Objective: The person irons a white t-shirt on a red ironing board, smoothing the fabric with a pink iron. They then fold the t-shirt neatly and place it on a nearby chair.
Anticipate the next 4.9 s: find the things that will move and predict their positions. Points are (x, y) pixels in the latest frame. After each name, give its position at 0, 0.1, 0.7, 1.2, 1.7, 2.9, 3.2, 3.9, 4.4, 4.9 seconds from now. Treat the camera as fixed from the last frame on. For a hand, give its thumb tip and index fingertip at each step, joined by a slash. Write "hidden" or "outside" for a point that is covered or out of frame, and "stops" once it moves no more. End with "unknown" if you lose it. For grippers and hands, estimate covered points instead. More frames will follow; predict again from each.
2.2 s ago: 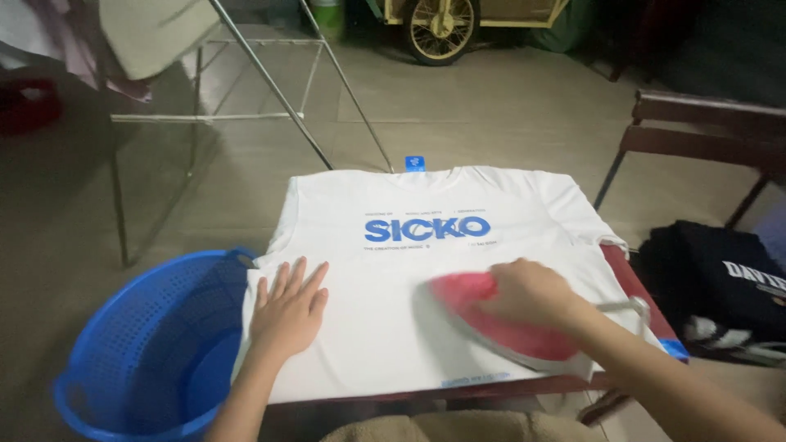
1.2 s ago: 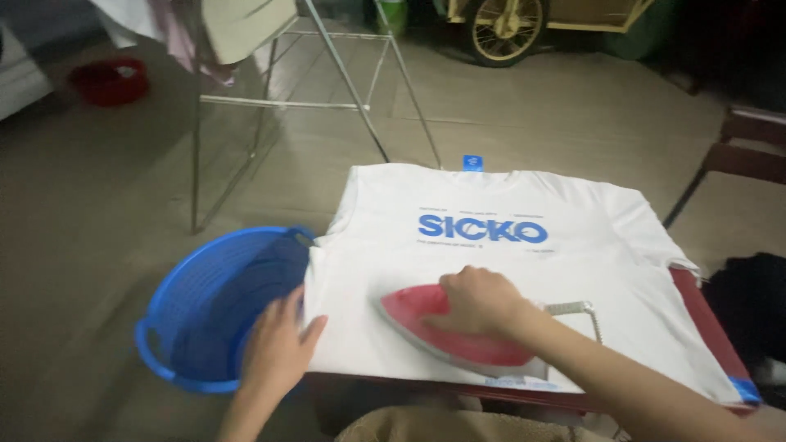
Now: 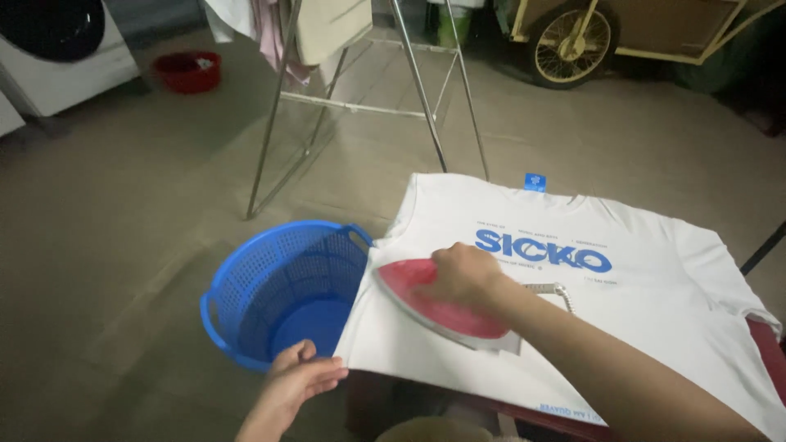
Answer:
pink iron: (445, 303) (450, 293) (426, 285) (446, 268) (504, 306) (417, 371) (481, 368) outside outside outside
white t-shirt with blue print: (538, 301) (537, 301) (538, 299) (534, 298) (536, 297) (537, 301) (539, 301) (569, 301) (590, 301) (572, 299)
right hand: (408, 285)/(443, 285) (424, 272)/(451, 272) (394, 281)/(428, 271) (415, 257)/(443, 252) (463, 295)/(490, 288) (392, 377)/(426, 344) (450, 375)/(481, 340) outside outside outside

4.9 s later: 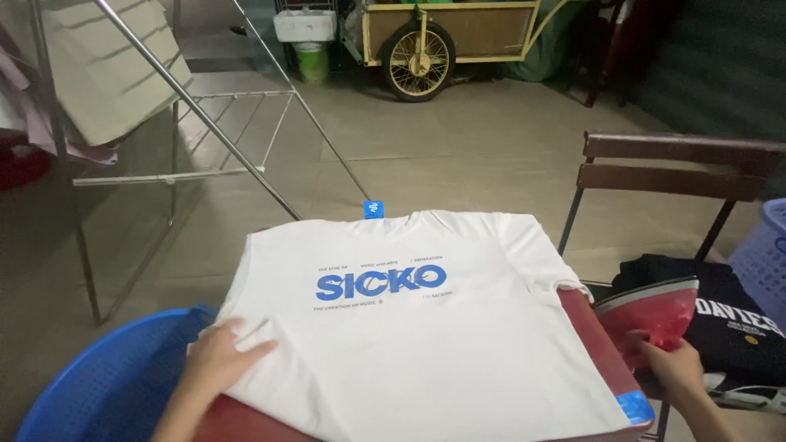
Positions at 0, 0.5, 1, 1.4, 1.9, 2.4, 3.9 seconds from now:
white t-shirt with blue print: (399, 325) (398, 322) (397, 331) (391, 352) (400, 356) (399, 357) (379, 309)
left hand: (273, 343)/(239, 323) (268, 349)/(270, 365) (255, 374)/(251, 377) outside (300, 343)/(305, 338) (340, 344)/(340, 316) (439, 304)/(432, 305)
right hand: (636, 345)/(642, 345) (555, 299)/(560, 285) (522, 313)/(520, 306) (627, 422)/(596, 407) (529, 292)/(548, 291) (573, 264)/(587, 261) (514, 322)/(507, 300)

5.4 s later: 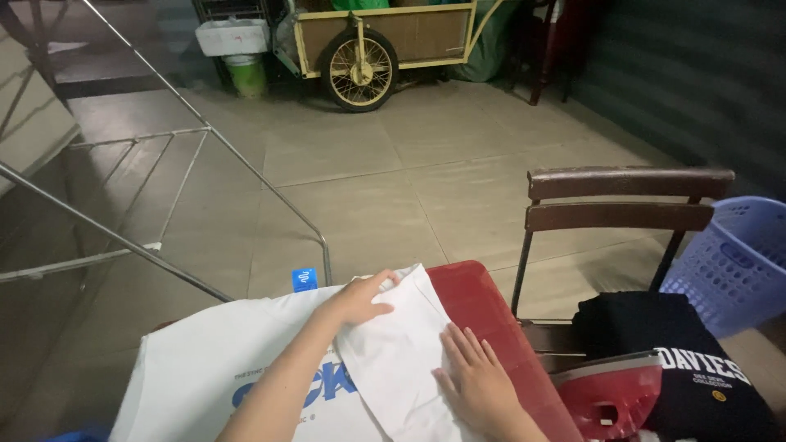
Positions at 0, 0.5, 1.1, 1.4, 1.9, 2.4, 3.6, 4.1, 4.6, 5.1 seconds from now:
white t-shirt with blue print: (325, 387) (317, 384) (318, 388) (323, 406) (323, 406) (323, 406) (339, 415) (351, 395) (357, 409) (353, 410)
left hand: (390, 307)/(390, 288) (437, 274)/(432, 271) (450, 269)/(435, 268) (446, 321)/(452, 295) (389, 363)/(393, 331) outside (109, 438)/(130, 406) (144, 342)/(150, 349) (145, 345)/(150, 331) (149, 385)/(144, 346)
right hand: (435, 369)/(443, 332) (440, 375)/(458, 333) (415, 384)/(440, 333) (405, 405)/(425, 345) outside/(381, 402) outside/(361, 420) outside/(279, 436) outside outside outside

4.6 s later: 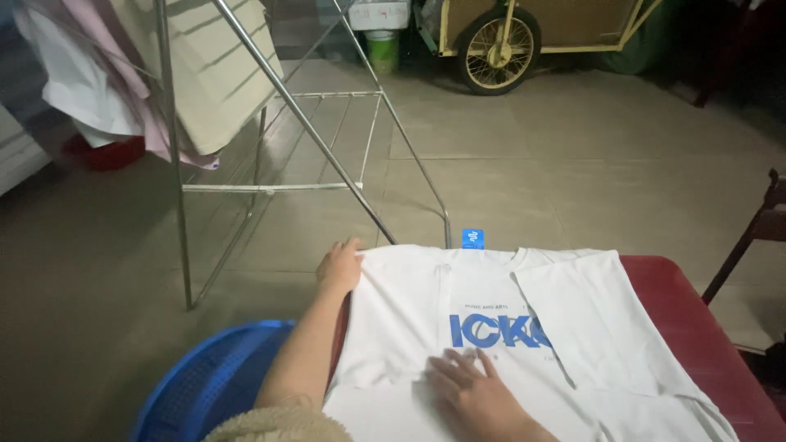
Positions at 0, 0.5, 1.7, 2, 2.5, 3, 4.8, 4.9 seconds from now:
white t-shirt with blue print: (510, 362) (509, 362) (500, 385) (500, 385) (502, 410) (491, 401) (494, 383) (505, 403)
left hand: (359, 255)/(359, 246) (373, 285)/(366, 254) (374, 356)/(370, 315) outside outside outside unknown
right hand: (442, 400)/(426, 371) (426, 381)/(421, 346) (445, 393)/(435, 331) (597, 441)/(577, 380) outside outside outside outside

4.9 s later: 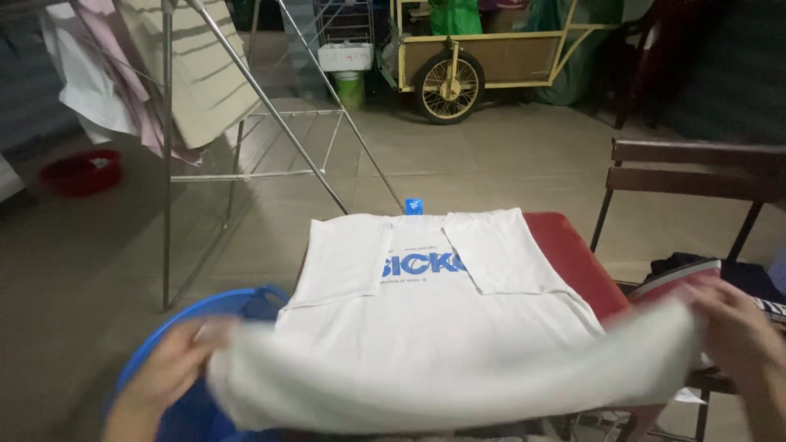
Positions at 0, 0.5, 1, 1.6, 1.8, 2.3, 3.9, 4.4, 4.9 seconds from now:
white t-shirt with blue print: (436, 319) (440, 310) (447, 312) (435, 311) (440, 308) (439, 304) (435, 309) (441, 310) (451, 344)
left hand: (225, 337)/(238, 328) (259, 335)/(264, 337) (259, 382)/(248, 393) (255, 311)/(260, 317) (292, 288)/(290, 308) (290, 272)/(285, 276) (272, 416)/(284, 371) (239, 378)/(252, 371) (241, 312)/(245, 305)
right hand: (683, 299)/(689, 304) (616, 328)/(633, 344) (653, 373)/(665, 387) (617, 296)/(626, 313) (587, 287)/(601, 293) (594, 273)/(602, 276) (623, 418)/(610, 365) (702, 377)/(682, 369) unknown

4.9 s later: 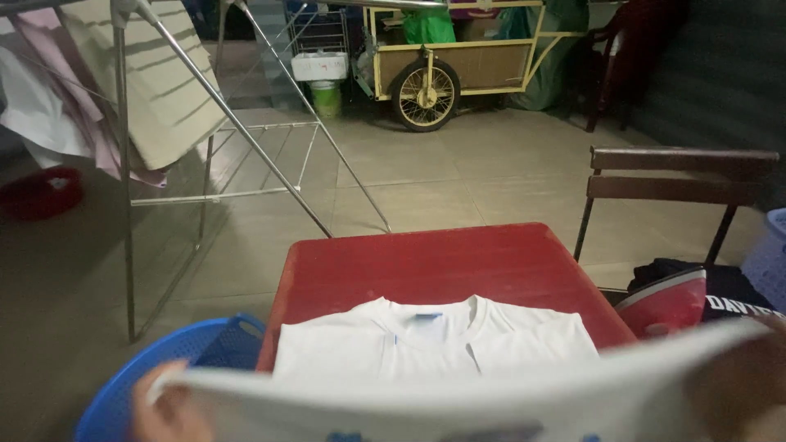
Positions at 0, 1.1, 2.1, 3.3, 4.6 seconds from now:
white t-shirt with blue print: (440, 374) (448, 368) (473, 393) (447, 331) (441, 331)
left hand: (206, 358)/(211, 348) (329, 367)/(330, 336) (197, 394)/(206, 367) (423, 324)/(428, 302) (301, 303)/(288, 284)

